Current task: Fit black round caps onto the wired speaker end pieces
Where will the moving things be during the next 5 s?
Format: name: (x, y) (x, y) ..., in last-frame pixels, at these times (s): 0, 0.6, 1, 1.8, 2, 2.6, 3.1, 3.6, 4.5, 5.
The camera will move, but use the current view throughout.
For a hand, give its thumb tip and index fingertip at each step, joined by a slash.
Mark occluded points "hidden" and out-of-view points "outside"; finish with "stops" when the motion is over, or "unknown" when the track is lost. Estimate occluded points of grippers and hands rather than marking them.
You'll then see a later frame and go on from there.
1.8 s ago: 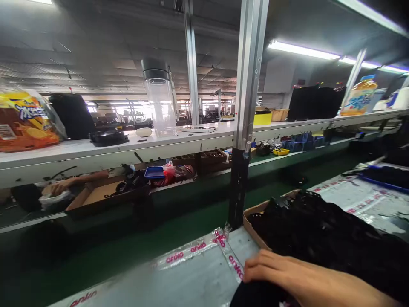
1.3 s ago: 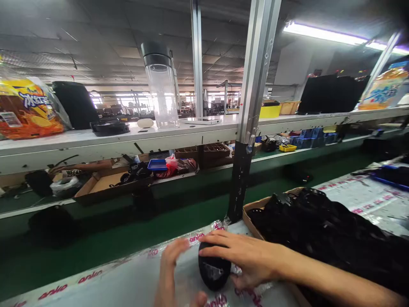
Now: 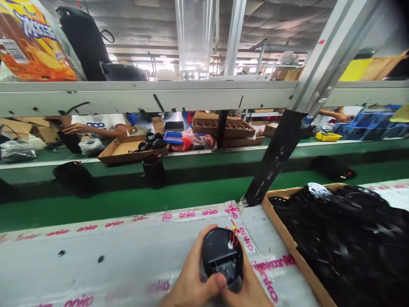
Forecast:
black cylindrical speaker with wires: (222, 258) (220, 264) (219, 264) outside (231, 293) (219, 274) (224, 271) (223, 271) (223, 267) (222, 266)
left hand: (222, 281)/(215, 228) (215, 250)/(224, 235) (217, 251)/(227, 235) (232, 291)/(246, 272) (223, 270)/(228, 250) (209, 250)/(212, 243) (213, 240)/(214, 240) (201, 285)/(208, 272) unknown
right hand: (210, 283)/(221, 232) (208, 291)/(220, 240) (235, 289)/(220, 237) (255, 297)/(250, 280) (246, 284)/(227, 263) (235, 256)/(225, 256) (236, 254)/(230, 259) (266, 283)/(258, 289) (250, 281)/(240, 279) (277, 277)/(258, 267)

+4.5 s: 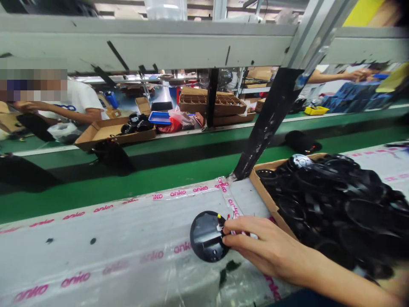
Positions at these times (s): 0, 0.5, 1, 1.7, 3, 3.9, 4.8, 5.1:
black cylindrical speaker with wires: (210, 236) (209, 235) (209, 235) (206, 235) (207, 237) (202, 240) (200, 241) (199, 242)
black round cap with strap: hidden hidden (272, 179) (236, 231) (242, 224) (236, 228) (235, 237) (229, 235)
right hand: (235, 244)/(225, 244) (259, 237)/(242, 232) (285, 184)/(277, 185) (249, 258)/(241, 220) (256, 237)/(232, 195) (239, 252)/(231, 204) (240, 270)/(226, 212) (226, 267)/(218, 202)

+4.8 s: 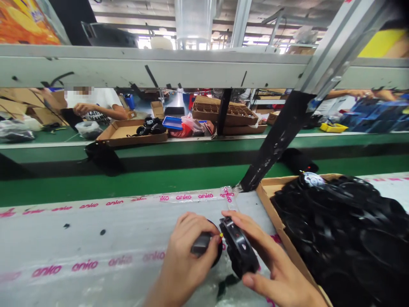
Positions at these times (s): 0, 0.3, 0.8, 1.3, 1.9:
black cylindrical speaker with wires: (204, 245) (204, 246) (200, 249) (206, 254) (206, 257)
black round cap with strap: (238, 247) (233, 244) (207, 246) (207, 249) (207, 250)
left hand: (215, 233)/(220, 238) (211, 234)/(213, 230) (178, 226)/(187, 214) (190, 233)/(201, 222) (189, 242)/(202, 227)
right hand: (241, 280)/(232, 221) (228, 274)/(225, 210) (207, 282)/(202, 218) (222, 240)/(219, 217) (226, 248)/(222, 236)

